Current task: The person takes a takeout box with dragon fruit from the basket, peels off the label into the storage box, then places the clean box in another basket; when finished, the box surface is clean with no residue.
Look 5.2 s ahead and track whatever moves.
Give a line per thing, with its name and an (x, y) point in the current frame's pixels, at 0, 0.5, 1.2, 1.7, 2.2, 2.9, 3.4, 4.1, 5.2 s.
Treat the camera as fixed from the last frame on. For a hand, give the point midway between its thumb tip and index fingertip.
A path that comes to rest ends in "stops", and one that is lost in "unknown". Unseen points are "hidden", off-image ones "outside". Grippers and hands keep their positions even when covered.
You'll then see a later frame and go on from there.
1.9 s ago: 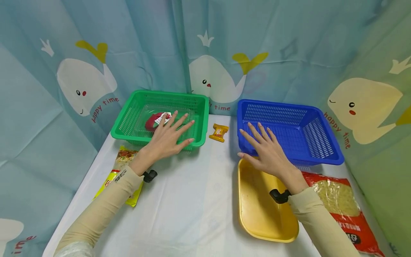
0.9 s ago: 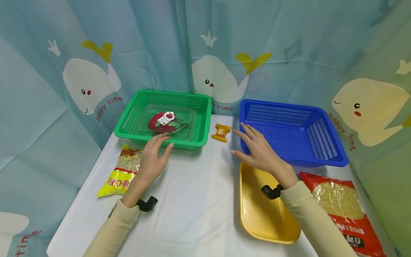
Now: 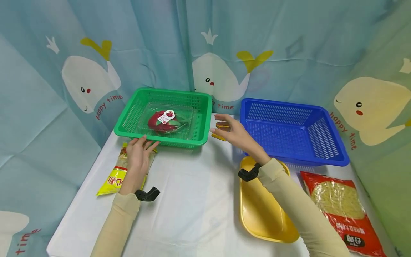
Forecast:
clear takeout box with dragon fruit: (169, 120) (169, 120) (169, 120) (169, 120) (166, 120) (160, 119) (161, 119) (160, 118) (160, 111)
white and red fruit label: (166, 116) (166, 116) (166, 116) (166, 116) (163, 116) (158, 115) (158, 115) (158, 115) (161, 105)
right hand: (221, 122) (208, 118) (197, 114) (196, 116) (194, 119) (190, 118) (192, 116) (192, 121) (197, 113)

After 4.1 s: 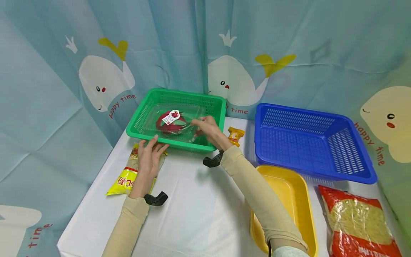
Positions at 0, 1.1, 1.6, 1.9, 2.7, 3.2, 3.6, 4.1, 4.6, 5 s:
clear takeout box with dragon fruit: (173, 121) (173, 114) (186, 124) (197, 137) (215, 178) (208, 185) (206, 184) stops
white and red fruit label: (171, 117) (174, 108) (187, 118) (199, 131) (217, 171) (207, 180) stops
right hand: (205, 125) (210, 116) (229, 126) (244, 140) (263, 180) (253, 186) (249, 185) (246, 187) stops

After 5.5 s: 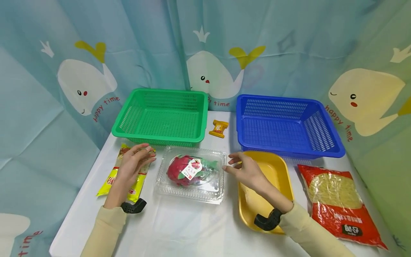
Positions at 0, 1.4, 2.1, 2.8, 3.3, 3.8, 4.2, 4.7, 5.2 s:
left hand: (157, 147) (171, 162) stops
right hand: (234, 162) (213, 154) (207, 158) (204, 162) (205, 164) (203, 165) (203, 166) (204, 167) (209, 160)

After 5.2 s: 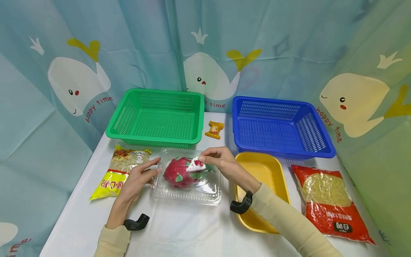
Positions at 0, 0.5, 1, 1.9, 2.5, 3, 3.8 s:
white and red fruit label: (196, 165) (201, 168) (230, 171) (251, 175) stops
right hand: (207, 161) (216, 161) (245, 166) (265, 170) (260, 175) (261, 174) (272, 159)

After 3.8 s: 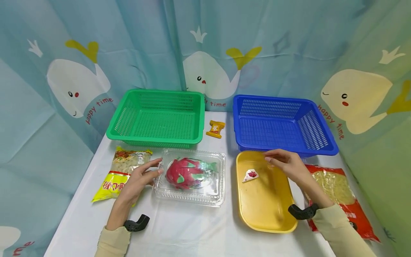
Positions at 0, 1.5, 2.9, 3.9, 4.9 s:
clear takeout box with dragon fruit: (190, 177) (189, 176) (190, 177) (194, 189) (244, 128)
left hand: (170, 166) (169, 166) (170, 168) (169, 172) (219, 116)
right hand: (274, 158) (321, 150) (320, 149) (319, 149) (316, 149)

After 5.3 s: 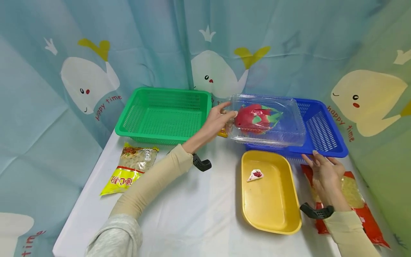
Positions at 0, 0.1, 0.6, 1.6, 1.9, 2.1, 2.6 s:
clear takeout box with dragon fruit: (265, 120) (268, 119) (277, 120) (282, 122) (281, 123) (280, 125) (281, 127)
left hand: (242, 107) (245, 106) (258, 105) (265, 108) (266, 111) (265, 111) (268, 116)

